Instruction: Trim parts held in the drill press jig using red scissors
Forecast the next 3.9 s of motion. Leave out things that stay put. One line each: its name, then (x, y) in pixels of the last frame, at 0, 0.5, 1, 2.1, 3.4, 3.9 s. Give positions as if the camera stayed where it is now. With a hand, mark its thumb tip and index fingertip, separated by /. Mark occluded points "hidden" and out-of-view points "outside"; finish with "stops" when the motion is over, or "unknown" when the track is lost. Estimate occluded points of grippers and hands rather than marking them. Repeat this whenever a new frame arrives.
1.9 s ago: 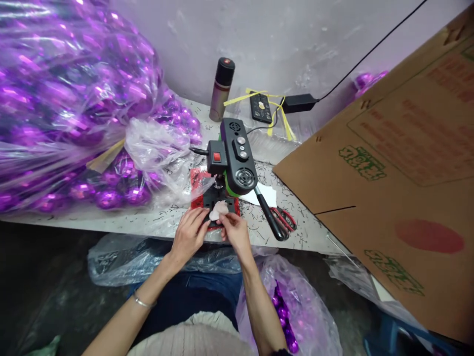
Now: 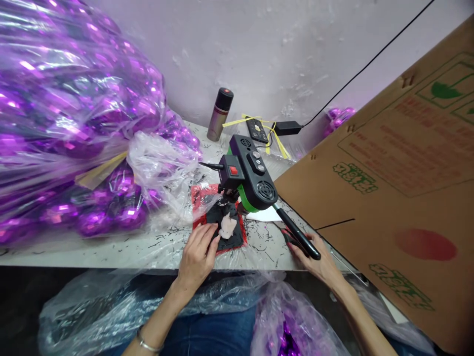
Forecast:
red and black scissors: (293, 240) (293, 242) (306, 276) (263, 249) (262, 261) (269, 266)
left hand: (217, 238)/(221, 227) (216, 239)/(220, 227) (216, 240)/(220, 228) (225, 243)/(223, 229) stops
right hand: (297, 244)/(293, 231) (301, 252)/(299, 229) (299, 272)/(309, 240) (263, 250)/(262, 219) (252, 268)/(266, 240) (253, 269)/(266, 243)

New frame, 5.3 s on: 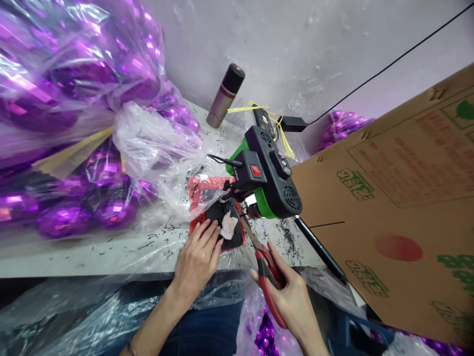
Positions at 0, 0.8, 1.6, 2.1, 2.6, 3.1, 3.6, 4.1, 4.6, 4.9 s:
red and black scissors: (263, 262) (267, 267) (265, 265) (262, 264) (265, 267) (261, 261) (267, 270) (258, 260) (264, 271) (264, 272)

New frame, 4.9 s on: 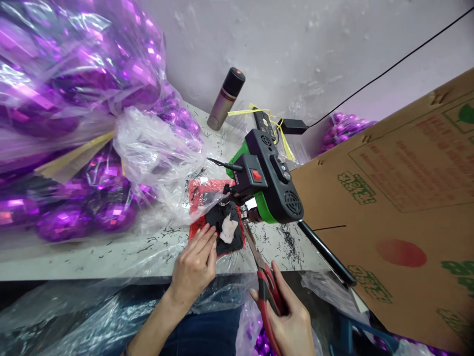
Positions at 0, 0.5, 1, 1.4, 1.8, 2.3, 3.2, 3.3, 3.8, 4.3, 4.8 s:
red and black scissors: (263, 274) (255, 260) (257, 270) (262, 267) (262, 266) (266, 272) (266, 264) (264, 264) (259, 256) (267, 269) (263, 258)
right hand: (253, 281)/(268, 256) (251, 280)/(266, 253) (252, 285)/(262, 254) (258, 285)/(271, 252) (259, 280)/(270, 248) (268, 286)/(280, 254) (269, 279)/(277, 247) (268, 278)/(276, 246) (265, 273)/(275, 241) (266, 273)/(277, 243) (264, 271)/(271, 240)

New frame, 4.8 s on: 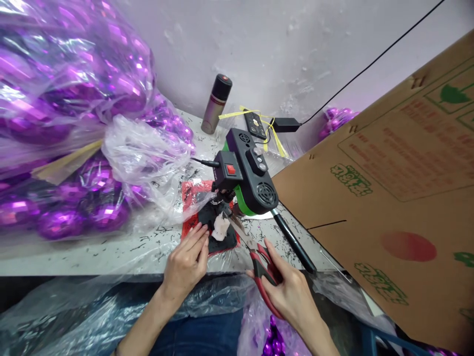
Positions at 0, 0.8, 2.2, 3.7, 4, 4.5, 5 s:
red and black scissors: (257, 257) (255, 255) (261, 245) (260, 251) (255, 250) (275, 265) (263, 254)
right hand: (258, 270)/(265, 238) (258, 272)/(265, 240) (266, 257)/(257, 234) (258, 261)/(255, 239) (256, 265)/(253, 246) (273, 268)/(270, 244) (266, 263)/(259, 243)

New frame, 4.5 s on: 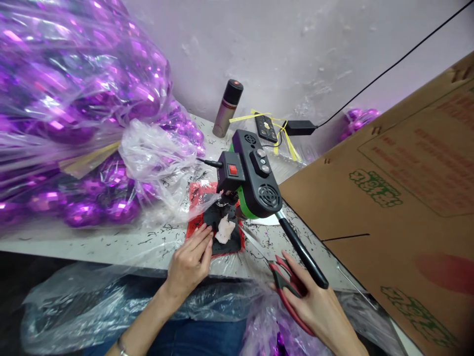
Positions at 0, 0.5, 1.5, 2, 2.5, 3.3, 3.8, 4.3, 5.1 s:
red and black scissors: (280, 276) (267, 262) (259, 258) (254, 260) (263, 261) (268, 268) (264, 267) (269, 264) (266, 259)
right hand: (278, 278)/(276, 253) (270, 271)/(264, 249) (260, 267)/(258, 243) (257, 267)/(259, 241) (275, 274)/(265, 247) (273, 281)/(273, 246) (269, 278)/(267, 245) (270, 269)/(264, 245) (268, 266)/(261, 245)

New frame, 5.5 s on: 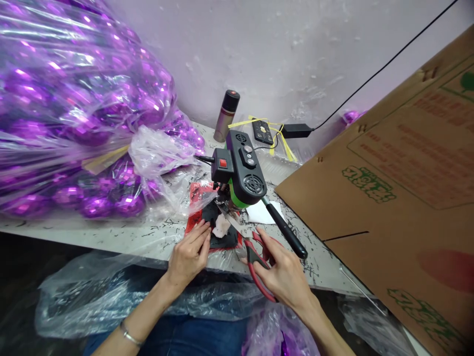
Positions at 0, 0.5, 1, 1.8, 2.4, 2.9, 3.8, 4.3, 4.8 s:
red and black scissors: (251, 246) (253, 246) (260, 250) (259, 253) (251, 247) (256, 250) (261, 251) stops
right hand: (252, 255)/(255, 228) (258, 253)/(252, 230) (263, 254)/(256, 237) (258, 260)/(258, 236) (252, 256)/(257, 226) (261, 259)/(255, 236) stops

